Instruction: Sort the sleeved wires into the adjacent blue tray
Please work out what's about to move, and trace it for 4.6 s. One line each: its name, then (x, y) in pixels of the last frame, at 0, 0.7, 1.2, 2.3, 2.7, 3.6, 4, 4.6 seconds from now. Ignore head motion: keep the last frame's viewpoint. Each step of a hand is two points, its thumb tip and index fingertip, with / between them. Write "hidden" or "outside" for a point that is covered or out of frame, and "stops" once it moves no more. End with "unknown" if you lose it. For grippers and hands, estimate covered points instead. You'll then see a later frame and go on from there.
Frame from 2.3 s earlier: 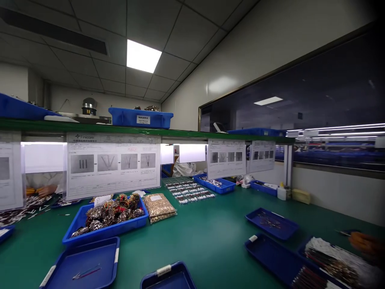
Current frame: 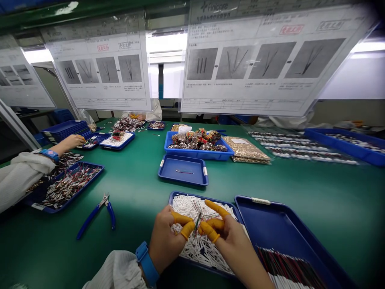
bunch of thin red and black wires: (197, 218) (200, 219) (203, 220) (203, 224) (206, 223) (202, 219) (199, 218) (198, 218)
left hand: (190, 222)/(193, 225) (196, 228)/(199, 232) (193, 233)/(198, 238) (196, 245)/(199, 252) (195, 242)/(198, 251) (187, 224)/(192, 229) (189, 220)/(192, 225) (192, 228)/(196, 230)
right hand: (202, 222)/(203, 204) (213, 213)/(216, 202) (218, 212)/(226, 200) (214, 224)/(215, 229) (230, 212)/(228, 211) (219, 259)/(210, 239) (218, 243)/(214, 248) (217, 224)/(216, 218)

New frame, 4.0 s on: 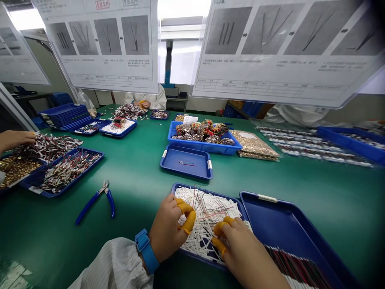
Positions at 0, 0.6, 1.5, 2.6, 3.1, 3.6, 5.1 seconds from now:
left hand: (192, 211)/(195, 217) (195, 220)/(199, 222) (196, 222)/(201, 225) (195, 228)/(201, 228) (190, 234)/(198, 232) (189, 234)/(196, 232) unknown
right hand: (220, 235)/(215, 239) (221, 216)/(219, 210) (229, 205)/(230, 206) (219, 210)/(218, 205) (227, 207)/(221, 203) (216, 213)/(212, 207) unknown

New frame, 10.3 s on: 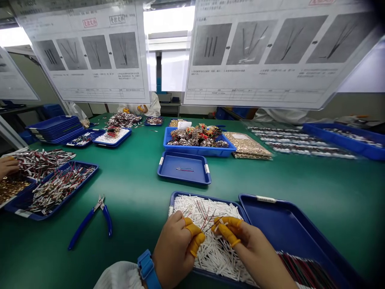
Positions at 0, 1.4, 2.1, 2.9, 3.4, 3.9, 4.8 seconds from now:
left hand: (196, 236)/(200, 242) (194, 237)/(200, 239) (194, 236)/(199, 241) (198, 238)/(203, 242) (200, 245)/(202, 248) (194, 236)/(200, 241) (201, 247)/(200, 250)
right hand: (219, 228)/(213, 223) (236, 217)/(227, 208) (234, 219)/(224, 210) (238, 217)/(227, 206) (230, 218)/(218, 210) (219, 254)/(219, 251) (229, 218)/(224, 212)

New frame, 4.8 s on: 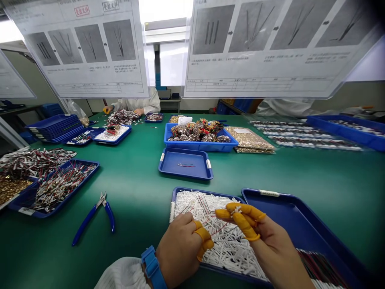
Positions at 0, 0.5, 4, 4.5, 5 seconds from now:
bunch of thin red and black wires: (212, 222) (209, 218) (205, 209) (206, 209) (208, 216)
left hand: (203, 241)/(203, 244) (203, 236)/(206, 239) (189, 221)/(190, 218) (187, 221)/(192, 216) (200, 226)/(204, 220)
right hand: (232, 213)/(226, 207) (224, 218)/(223, 199) (319, 247)/(324, 253) (231, 210)/(222, 210) (222, 220)/(215, 224)

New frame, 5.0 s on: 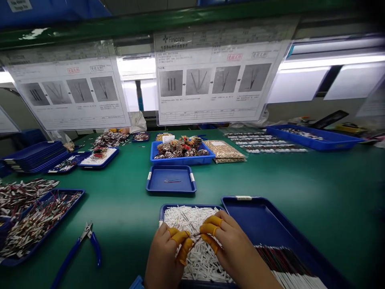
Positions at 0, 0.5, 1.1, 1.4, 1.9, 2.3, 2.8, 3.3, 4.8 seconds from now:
bunch of thin red and black wires: (192, 230) (192, 230) (188, 234) (192, 229) (197, 237) (199, 237) (197, 237) (197, 235) (200, 232)
left hand: (187, 242)/(190, 236) (186, 233)/(181, 222) (178, 227)/(177, 212) (192, 240)/(195, 243) (197, 262)/(199, 272) (197, 265)/(199, 274) (193, 257)/(199, 263) (191, 255)/(196, 264) (189, 248)/(194, 253)
right hand: (204, 232)/(198, 237) (207, 232)/(202, 227) (189, 249)/(193, 254) (191, 244)/(193, 243) (206, 231)/(208, 238) (208, 235)/(206, 235) (207, 229)/(206, 230) (203, 232)/(207, 241) (216, 222)/(220, 221)

